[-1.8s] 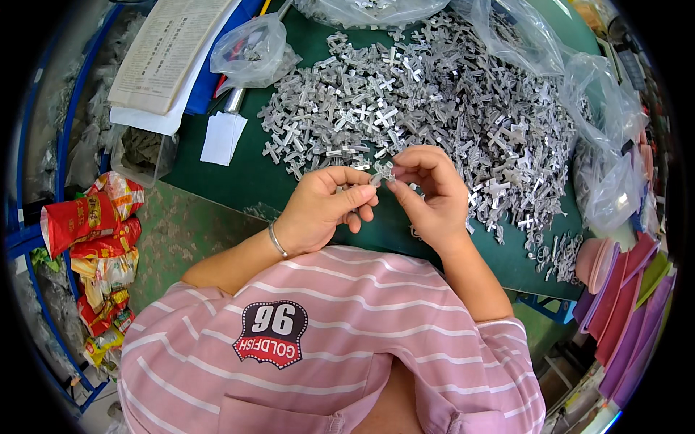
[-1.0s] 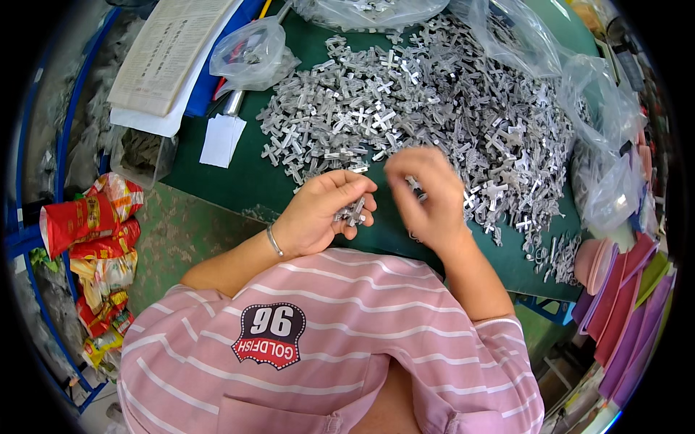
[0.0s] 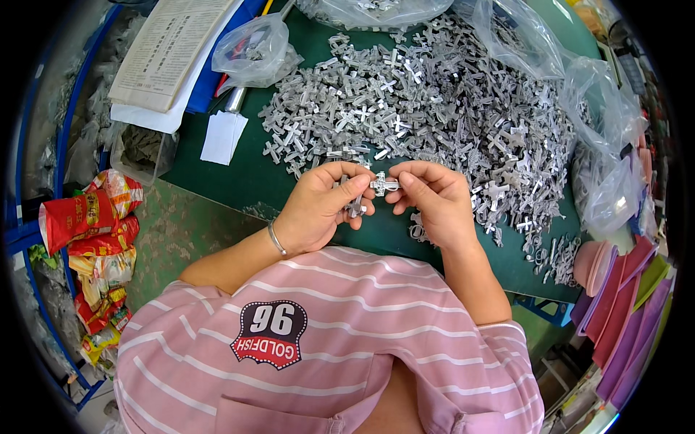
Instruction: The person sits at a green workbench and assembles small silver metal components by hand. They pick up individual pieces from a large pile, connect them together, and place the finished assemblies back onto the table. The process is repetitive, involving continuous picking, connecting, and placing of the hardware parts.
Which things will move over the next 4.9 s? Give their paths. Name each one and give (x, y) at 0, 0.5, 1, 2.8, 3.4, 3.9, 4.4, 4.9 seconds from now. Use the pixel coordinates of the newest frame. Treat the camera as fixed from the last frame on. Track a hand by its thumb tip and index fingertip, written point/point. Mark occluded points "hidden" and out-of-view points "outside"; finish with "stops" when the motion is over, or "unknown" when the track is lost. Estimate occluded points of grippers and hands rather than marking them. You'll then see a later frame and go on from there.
handful of silver crosses: (353, 203) (351, 212) (349, 205) (253, 128) (330, 190) (330, 203) (310, 199) (329, 202)
small silver cross: hidden hidden hidden hidden (349, 168) (362, 174) hidden hidden
left hand: (362, 178)/(370, 177) (361, 174)/(377, 189) (361, 180)/(367, 178) (256, 90)/(261, 83) (334, 173)/(338, 162) (337, 172)/(349, 172) (318, 167)/(324, 173) (346, 185)/(350, 179)
right hand: (403, 174)/(392, 170) (409, 174)/(406, 167) (392, 183)/(391, 177) (508, 415)/(515, 391) (360, 163)/(354, 155) (384, 165)/(370, 159) (364, 172)/(365, 160) (376, 176)/(371, 171)

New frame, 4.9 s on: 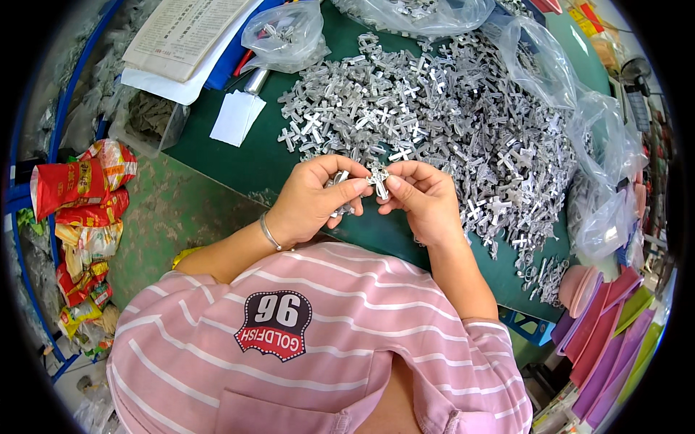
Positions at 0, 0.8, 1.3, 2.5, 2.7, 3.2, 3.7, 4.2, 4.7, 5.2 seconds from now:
handful of silver crosses: (341, 197) (310, 182) (340, 213) (345, 206) (344, 206) (345, 206) (270, 62) (325, 158) (347, 205) (340, 215)
small silver cross: hidden (364, 188) (382, 191) hidden hidden hidden hidden hidden hidden hidden
small silver cross: hidden hidden hidden (378, 184) (379, 185) (379, 186) (289, 30) hidden hidden hidden
small silver cross: hidden hidden hidden hidden hidden hidden (360, 184) (365, 187) (387, 179) (339, 215)
left hand: (361, 182)/(364, 177) (315, 147)/(331, 158) (357, 186)/(363, 189) (359, 184)/(365, 179) (359, 184)/(365, 179) (360, 183)/(364, 180) (273, 32)/(278, 34) (335, 125)/(340, 128) (368, 191)/(368, 189) (355, 179)/(364, 189)
right hand: (391, 177)/(385, 171) (366, 200)/(371, 178) (382, 207)/(394, 176) (393, 193)/(398, 189) (391, 196)/(402, 194) (391, 198)/(407, 197) (396, 192)/(404, 190) (365, 196)/(376, 180) (408, 172)/(396, 166) (381, 173)/(381, 161)

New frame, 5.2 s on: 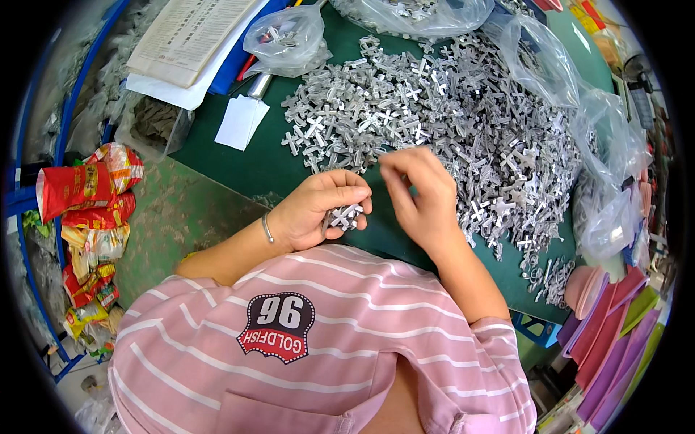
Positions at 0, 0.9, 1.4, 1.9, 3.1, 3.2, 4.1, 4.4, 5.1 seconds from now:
handful of silver crosses: (343, 217) (352, 207) (358, 184) (504, 172) hidden hidden hidden hidden hidden
left hand: (358, 182)/(367, 192) (366, 180)/(370, 180) (373, 172)/(377, 162) (418, 176)/(429, 173) (363, 180)/(366, 162) (364, 178)/(367, 160) (347, 153)/(348, 162) (371, 180)/(373, 175) (346, 158)/(369, 167)
right hand: (384, 175)/(383, 163) (411, 165)/(397, 170) (413, 164)/(397, 149) (527, 154)/(520, 142) (404, 148)/(400, 148) (406, 150)/(400, 150) (382, 179)/(389, 160) (380, 191)/(389, 165) (396, 173)/(399, 160)

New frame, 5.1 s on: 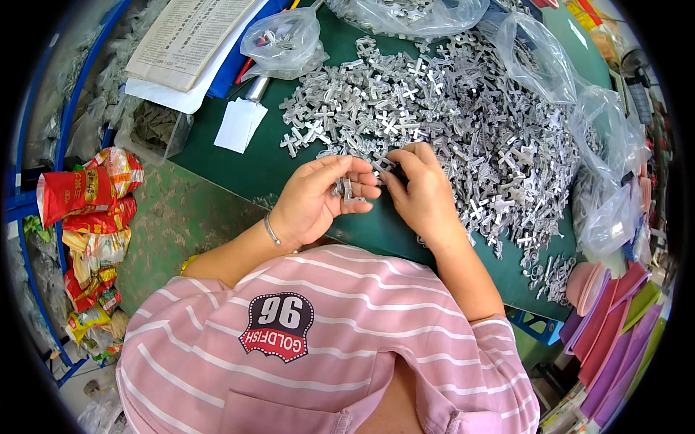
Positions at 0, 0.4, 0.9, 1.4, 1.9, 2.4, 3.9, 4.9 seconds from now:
handful of silver crosses: (344, 189) (337, 189) (339, 178) (341, 178) (340, 180) (319, 181) (337, 180) (314, 184)
left hand: (344, 159)/(367, 168) (355, 172)/(364, 166) (366, 179)/(370, 169) (369, 176)/(375, 173) (366, 181)/(372, 172) (323, 146)/(334, 157) (367, 180)/(369, 178) (333, 154)/(322, 165)
right hand: (394, 173)/(397, 160) (389, 178)/(396, 160) (398, 180)/(395, 173) (393, 197)/(395, 169) (404, 186)/(402, 169) (395, 173)/(393, 166) (392, 185)/(384, 181) (395, 186)/(390, 178)

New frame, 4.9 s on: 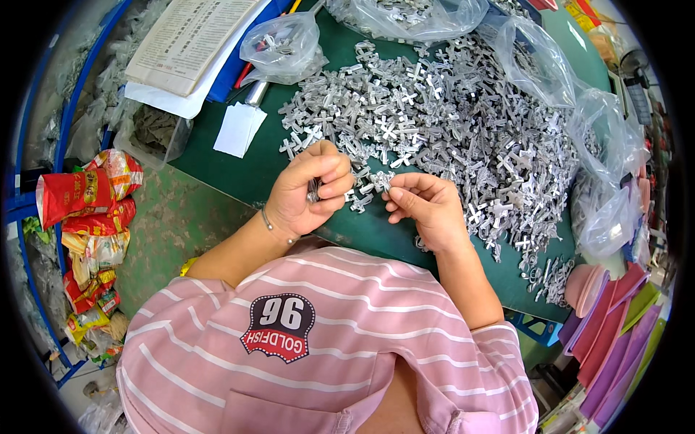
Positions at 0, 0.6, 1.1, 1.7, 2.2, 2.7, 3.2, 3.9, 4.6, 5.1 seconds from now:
handful of silver crosses: (314, 189) (336, 188) (317, 194) (321, 203) (341, 186) (340, 186) (311, 151) (320, 148) (345, 193) (347, 202)
small silver cross: hidden hidden (372, 184) (370, 184) (377, 189) (381, 187) (361, 141) hidden hidden hidden
left hand: (332, 159)/(322, 170) (364, 190)/(369, 184) (338, 164)/(341, 167) (346, 175)/(342, 180) (370, 186)/(376, 175) (367, 188)/(371, 179) (338, 145)/(335, 138) (349, 148)/(350, 138) (365, 172)/(374, 172) (365, 177)/(367, 181)
right hand: (394, 190)/(389, 182) (393, 197)/(390, 188) (381, 190)/(382, 173) (388, 190)/(384, 177) (394, 188)/(382, 193) (400, 184)/(388, 182) (426, 170)/(415, 164) (415, 146)/(415, 139) (388, 208)/(386, 193) (410, 167)/(415, 159)

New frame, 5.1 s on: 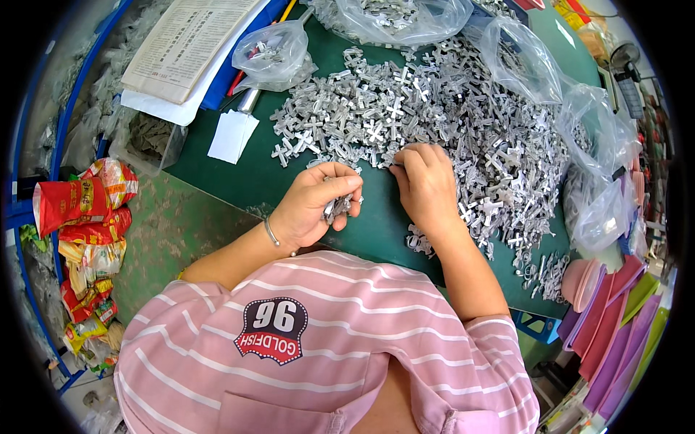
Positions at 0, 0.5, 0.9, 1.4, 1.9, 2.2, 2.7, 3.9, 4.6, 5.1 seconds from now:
small silver cross: (390, 161) (383, 184) hidden hidden hidden hidden hidden hidden hidden hidden
small silver cross: hidden hidden (386, 160) (384, 165) (380, 193) (382, 194) hidden hidden hidden hidden
right hand: (399, 169)/(403, 161) (384, 197)/(399, 188) (402, 169)/(398, 154) (396, 174)/(394, 161) (394, 183)/(381, 186) (394, 183)/(382, 186) (415, 168)/(411, 149) (379, 192)/(377, 183) (391, 169)/(380, 162) (390, 183)/(386, 173)

